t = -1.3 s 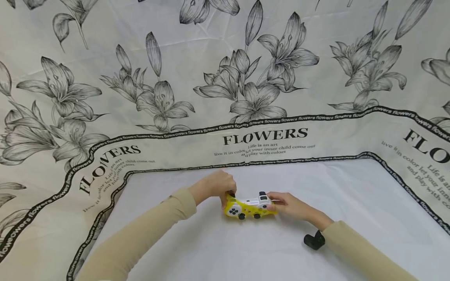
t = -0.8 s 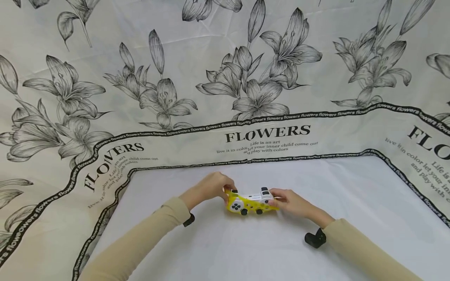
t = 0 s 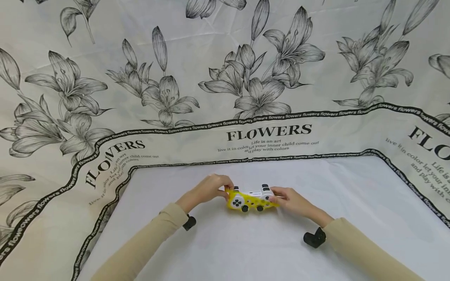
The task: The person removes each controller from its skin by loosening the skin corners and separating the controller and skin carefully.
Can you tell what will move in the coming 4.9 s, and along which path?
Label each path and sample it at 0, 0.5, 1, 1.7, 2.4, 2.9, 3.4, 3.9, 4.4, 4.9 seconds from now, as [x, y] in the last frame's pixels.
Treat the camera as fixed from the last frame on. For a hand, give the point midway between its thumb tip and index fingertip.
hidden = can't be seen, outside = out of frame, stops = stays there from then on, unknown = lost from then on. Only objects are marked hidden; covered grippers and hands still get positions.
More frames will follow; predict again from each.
left hand: [238, 195] [236, 197] [237, 201] [234, 200] [233, 201] [233, 204] [232, 210] [236, 205] stops

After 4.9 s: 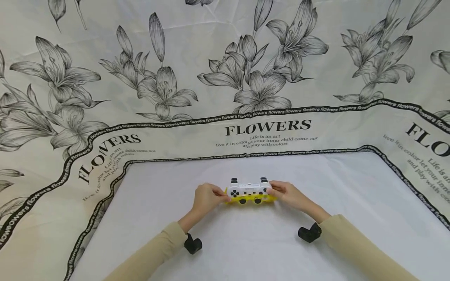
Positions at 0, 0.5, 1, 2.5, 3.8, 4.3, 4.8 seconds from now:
left hand: [236, 198] [235, 193] [241, 183] stops

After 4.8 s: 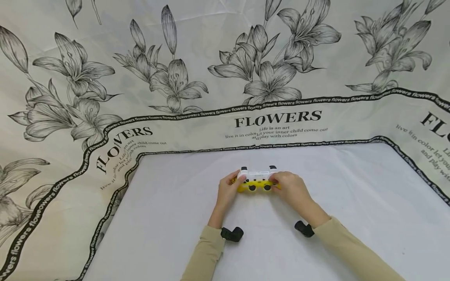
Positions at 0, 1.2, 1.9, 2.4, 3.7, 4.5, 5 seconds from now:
yellow silicone controller skin: [259, 185] [259, 186] [259, 189] [258, 191] [258, 189] [255, 188] [247, 189]
right hand: [278, 184] [279, 186] [276, 192] [277, 193] [277, 189] [263, 186] [262, 187]

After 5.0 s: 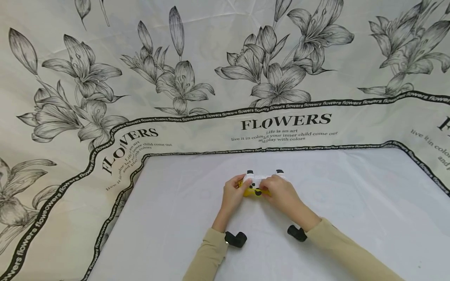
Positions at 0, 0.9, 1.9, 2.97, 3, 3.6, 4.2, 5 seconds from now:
yellow silicone controller skin: [253, 193] [252, 194] [253, 194] [254, 197] [255, 197] [256, 195] [266, 194] [266, 194]
right hand: [269, 192] [269, 191] [267, 194] [268, 199] [267, 199] [270, 197] [287, 179] [296, 186]

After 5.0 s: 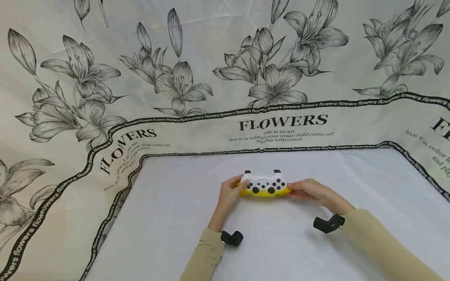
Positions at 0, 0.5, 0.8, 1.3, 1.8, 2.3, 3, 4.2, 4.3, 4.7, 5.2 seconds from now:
left hand: [254, 177] [253, 178] [252, 179] [248, 185] [248, 185] [248, 185] [247, 186] [246, 189] stops

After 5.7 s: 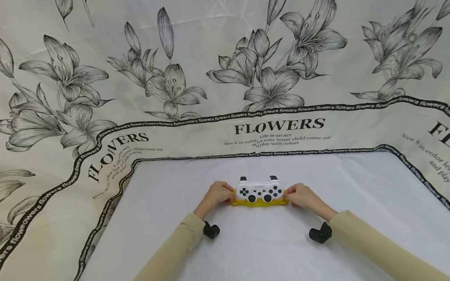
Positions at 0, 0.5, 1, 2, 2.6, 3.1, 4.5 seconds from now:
yellow silicone controller skin: [259, 203] [260, 203] [258, 200] [258, 197] [258, 198] [259, 200] [257, 190]

